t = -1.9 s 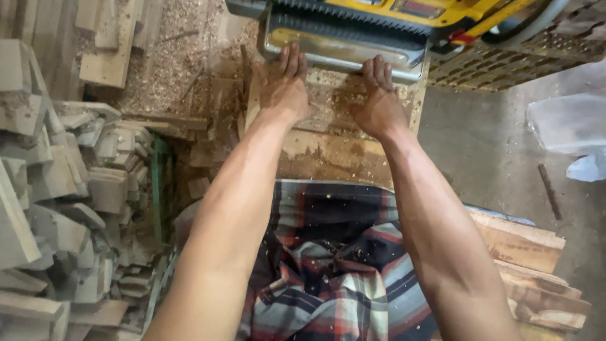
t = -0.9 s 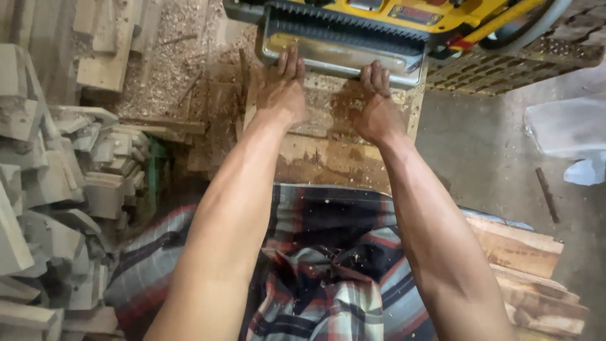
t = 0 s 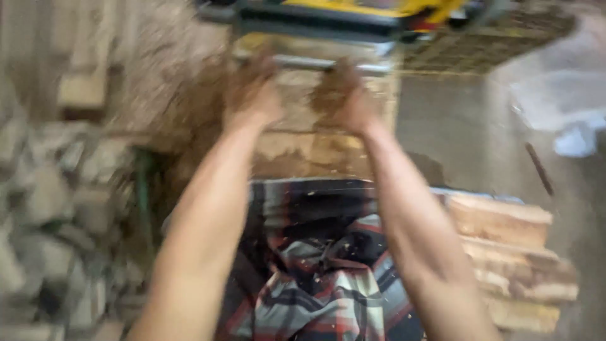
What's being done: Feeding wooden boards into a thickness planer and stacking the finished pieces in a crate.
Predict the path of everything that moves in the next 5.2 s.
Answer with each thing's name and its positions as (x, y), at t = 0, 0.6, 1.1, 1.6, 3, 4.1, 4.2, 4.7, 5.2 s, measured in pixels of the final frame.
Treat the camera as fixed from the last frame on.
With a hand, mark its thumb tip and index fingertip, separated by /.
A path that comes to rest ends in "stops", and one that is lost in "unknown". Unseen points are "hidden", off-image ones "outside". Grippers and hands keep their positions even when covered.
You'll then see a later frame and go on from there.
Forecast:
yellowish board with dark stain: hidden hidden hidden hidden outside (581, 302) (545, 263) (323, 131) (273, 112)
left hand: (286, 98)/(269, 56) (475, 267)/(490, 241) outside outside outside (501, 295)/(504, 271) (467, 271)/(472, 244) (298, 181)/(297, 157) (282, 177)/(257, 138)
right hand: (323, 106)/(335, 76) outside/(495, 337) outside outside outside outside/(530, 324) (492, 309)/(503, 288) (347, 191)/(355, 164) (296, 180)/(313, 143)

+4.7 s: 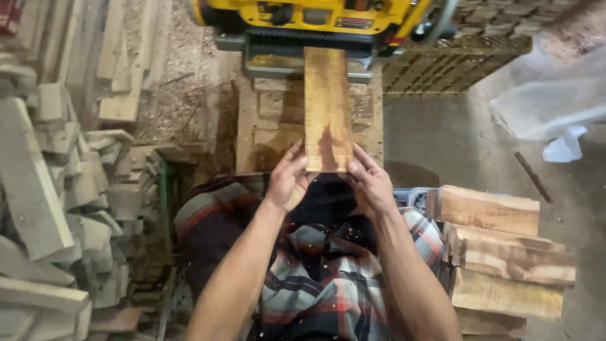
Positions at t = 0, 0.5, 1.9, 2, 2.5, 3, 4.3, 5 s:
yellowish board with dark stain: (327, 109) (287, 97) (285, 38) (285, 38) (285, 38) hidden hidden hidden
left hand: (308, 160)/(306, 141) (294, 159)/(273, 126) (288, 90)/(268, 58) (288, 92)/(270, 61) (289, 97)/(270, 63) (279, 105)/(269, 65) (272, 104)/(269, 65) (291, 102)/(270, 64)
right hand: (349, 166)/(355, 147) (306, 162)/(318, 129) (313, 83)/(319, 57) (308, 83)/(317, 59) (308, 84)/(314, 62) (317, 92)/(316, 61) (320, 95)/(317, 61) (312, 92)/(317, 61)

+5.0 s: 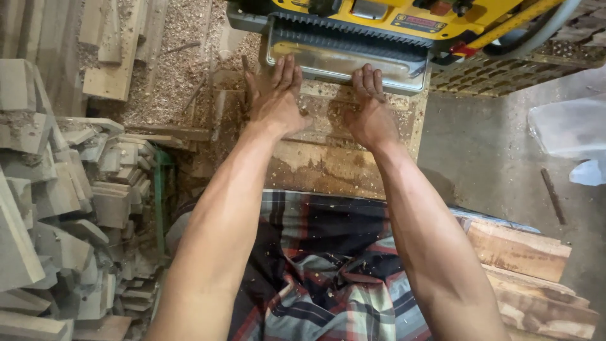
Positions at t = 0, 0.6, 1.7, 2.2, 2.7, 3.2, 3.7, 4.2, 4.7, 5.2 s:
left hand: (317, 119)/(297, 66) (358, 158)/(347, 130) outside outside outside outside outside outside outside outside
right hand: (345, 109)/(358, 70) (426, 239)/(438, 223) outside outside outside outside outside outside outside outside

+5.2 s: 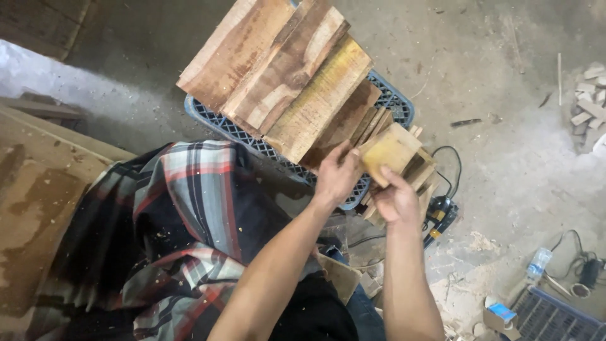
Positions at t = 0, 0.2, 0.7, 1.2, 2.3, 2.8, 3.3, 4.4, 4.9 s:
pale tan wooden board: (390, 153) (382, 153) (372, 122) (359, 132) outside outside outside outside outside
left hand: (360, 152)/(351, 144) (346, 164)/(339, 150) (357, 158)/(362, 180) (354, 164)/(347, 152) (10, 287)/outside outside outside outside outside
right hand: (386, 160)/(385, 155) (361, 173)/(368, 158) (361, 166)/(363, 157) (367, 167)/(370, 157) outside outside outside outside outside

